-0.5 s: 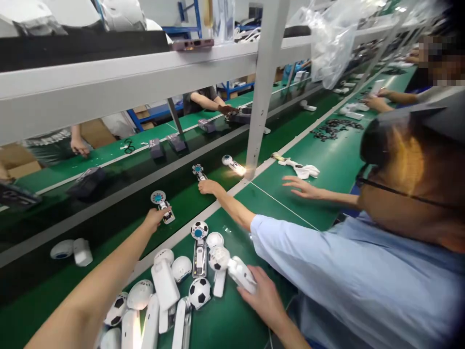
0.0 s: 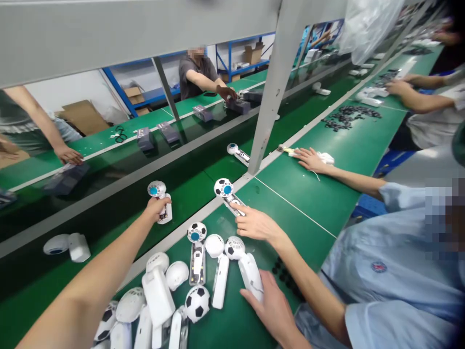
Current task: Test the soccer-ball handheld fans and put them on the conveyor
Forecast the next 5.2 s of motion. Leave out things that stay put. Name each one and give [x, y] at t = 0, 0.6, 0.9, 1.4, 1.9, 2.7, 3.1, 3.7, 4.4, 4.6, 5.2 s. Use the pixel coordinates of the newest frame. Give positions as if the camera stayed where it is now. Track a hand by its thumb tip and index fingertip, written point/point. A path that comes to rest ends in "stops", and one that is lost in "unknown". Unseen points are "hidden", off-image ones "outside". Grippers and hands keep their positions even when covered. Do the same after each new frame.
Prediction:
white charging cable: outside [287, 344] [281, 322] [275, 312] [276, 314] [231, 329] outside outside outside outside outside
white handheld fan: [161, 201] [194, 295] [203, 291] hidden hidden hidden hidden [199, 271] stops
soccer-ball handheld fan: [245, 267] [255, 270] [254, 263] stops
soccer-ball handheld fan: [228, 196] [228, 196] [228, 196] [228, 196] [236, 208] [209, 284] [209, 296] [218, 339] outside outside [146, 266]
left hand: [171, 200]/[169, 199] [218, 298]/[215, 280] [213, 305]/[200, 281] [218, 238]/[202, 214] [251, 206]/[244, 203] [229, 310]/[230, 299] [216, 285]/[237, 303] [217, 337]/[239, 341] outside outside [164, 246]/[164, 252]
right hand: [244, 293]/[249, 273] [277, 278]/[276, 298] [270, 257]/[261, 253] [269, 258]/[263, 260] [265, 261]/[260, 264] [226, 338]/outside outside outside outside outside outside

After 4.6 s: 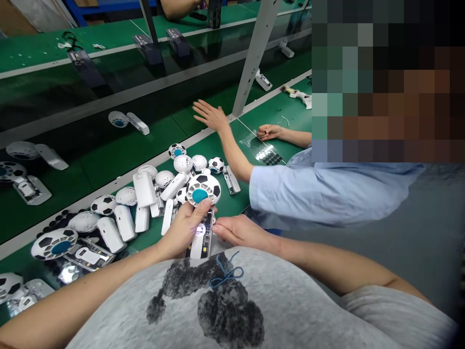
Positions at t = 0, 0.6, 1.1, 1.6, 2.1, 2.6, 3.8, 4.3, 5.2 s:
white charging cable: [214, 224] [234, 221] [234, 194] [240, 183] [226, 187] [206, 192] [227, 172] [222, 170] [211, 168]
soccer-ball handheld fan: [202, 213] [145, 166] [221, 147] [257, 137] stops
white handheld fan: [129, 121] [129, 121] [129, 121] [225, 135] [203, 163] [178, 172] [157, 153] [179, 120] [179, 120]
white handheld fan: [38, 154] [38, 154] [38, 154] [38, 154] [38, 154] [38, 154] [38, 154] [38, 154] [175, 155]
left hand: [211, 198]/[214, 212] [160, 155]/[159, 163] unknown
right hand: [213, 228]/[222, 243] [234, 220]/[231, 232] [225, 154]/[219, 154] [242, 180]/[236, 189] [205, 201]/[201, 182] [202, 191]/[201, 197] [220, 171]/[216, 178] [221, 169]/[218, 174] [213, 167]/[211, 177]

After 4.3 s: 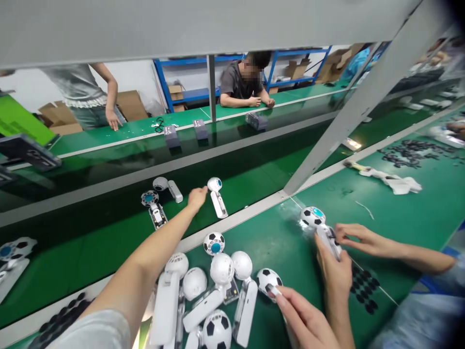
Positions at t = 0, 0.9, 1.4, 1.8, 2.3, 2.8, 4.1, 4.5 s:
white charging cable: [273, 290] [259, 300] outside outside outside [271, 331] outside outside
white handheld fan: [168, 188] [212, 253] [231, 347] [197, 348] [155, 224] [312, 225] stops
soccer-ball handheld fan: [154, 207] [154, 207] [154, 207] [154, 207] [154, 207] [199, 190] outside outside
left hand: [204, 187]/[203, 189] [222, 232]/[226, 232] [258, 328]/[251, 287] outside/[229, 309] [169, 208]/[170, 210] [211, 194]/[198, 194] outside/[215, 306] outside/[209, 304]
right hand: [273, 293]/[264, 291] [264, 302]/[258, 318] outside outside outside [279, 280]/[272, 273] outside outside

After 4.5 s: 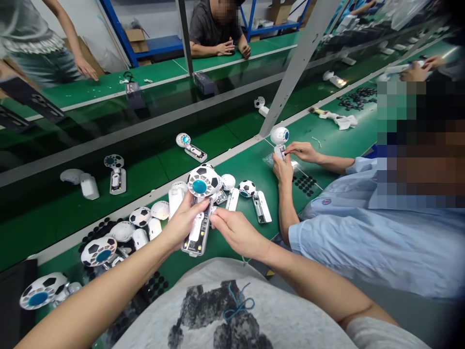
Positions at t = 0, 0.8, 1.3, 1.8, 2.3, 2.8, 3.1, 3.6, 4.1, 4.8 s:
white charging cable: [212, 214] [217, 198] [208, 194] [200, 208] [198, 219] [218, 209] [225, 202] [216, 199] [200, 210] [195, 218]
soccer-ball handheld fan: [201, 207] [277, 142] stops
soccer-ball handheld fan: [116, 173] [125, 158] [145, 161] [180, 202] [181, 213] [162, 156] [203, 139] stops
white handheld fan: [81, 182] [81, 182] [81, 182] [81, 182] [81, 182] [81, 182] [99, 170] [133, 144] [159, 193] [167, 216]
left hand: [210, 200]/[207, 184] [149, 155]/[140, 155] [156, 157]/[158, 163] [194, 189]/[197, 180] [193, 198]/[195, 188] [162, 151]/[164, 153] unknown
right hand: [211, 217]/[216, 230] [216, 194]/[220, 208] [208, 192]/[208, 204] [200, 209]/[203, 223] [202, 218]/[208, 232] [217, 205]/[220, 220] [223, 199]/[227, 213] [216, 195]/[217, 210] [202, 209]/[204, 223] [198, 218]/[205, 230]

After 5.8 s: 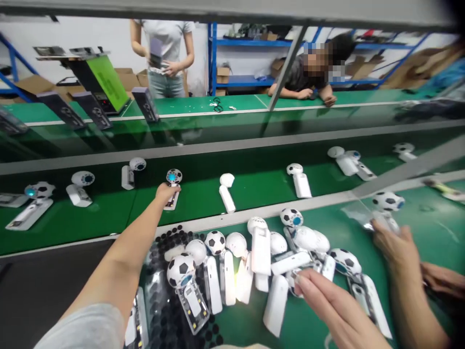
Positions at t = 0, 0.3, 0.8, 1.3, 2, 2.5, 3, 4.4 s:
white charging cable: [298, 279] [287, 285] [278, 313] [276, 333] [279, 306] hidden hidden [290, 345]
soccer-ball handheld fan: [173, 188] [205, 217] hidden outside [209, 192] [262, 186] stops
white handheld fan: [132, 173] [132, 173] [132, 173] [132, 173] [132, 173] [132, 173] hidden [268, 332]
left hand: [180, 185]/[176, 186] [203, 191]/[199, 190] [283, 287]/[273, 272] [290, 315]/[276, 281] [204, 177]/[200, 177] unknown
right hand: [301, 292]/[297, 299] [293, 285]/[284, 304] [280, 320]/[279, 346] [276, 338]/outside [276, 306]/[288, 326] [257, 297]/[244, 287] [258, 294]/[245, 287] [290, 345]/outside

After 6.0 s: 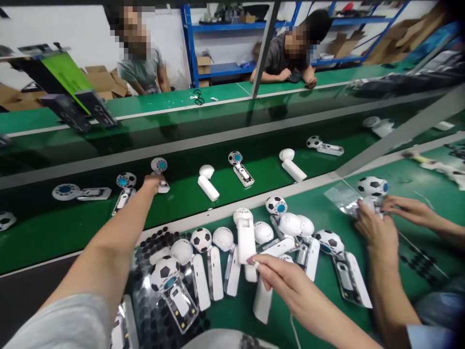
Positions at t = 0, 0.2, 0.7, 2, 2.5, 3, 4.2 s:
white charging cable: [254, 263] [256, 259] [258, 293] [234, 281] [261, 278] [266, 262] [259, 314]
white handheld fan: [160, 174] [182, 179] [236, 273] [228, 293] [200, 192] [233, 190] [233, 190]
soccer-ball handheld fan: [124, 191] [124, 191] [124, 191] [124, 191] [124, 191] [173, 182] outside
left hand: [166, 170]/[167, 172] [184, 183]/[189, 184] [248, 265]/[246, 252] [233, 273]/[229, 247] [205, 187]/[203, 186] [181, 180]/[178, 181] [269, 299]/[259, 268]
right hand: [262, 265]/[256, 276] [257, 259]/[256, 264] [262, 297]/[259, 300] [231, 281]/[236, 289] [263, 275]/[266, 289] [272, 270]/[267, 261] [256, 320]/[258, 332]

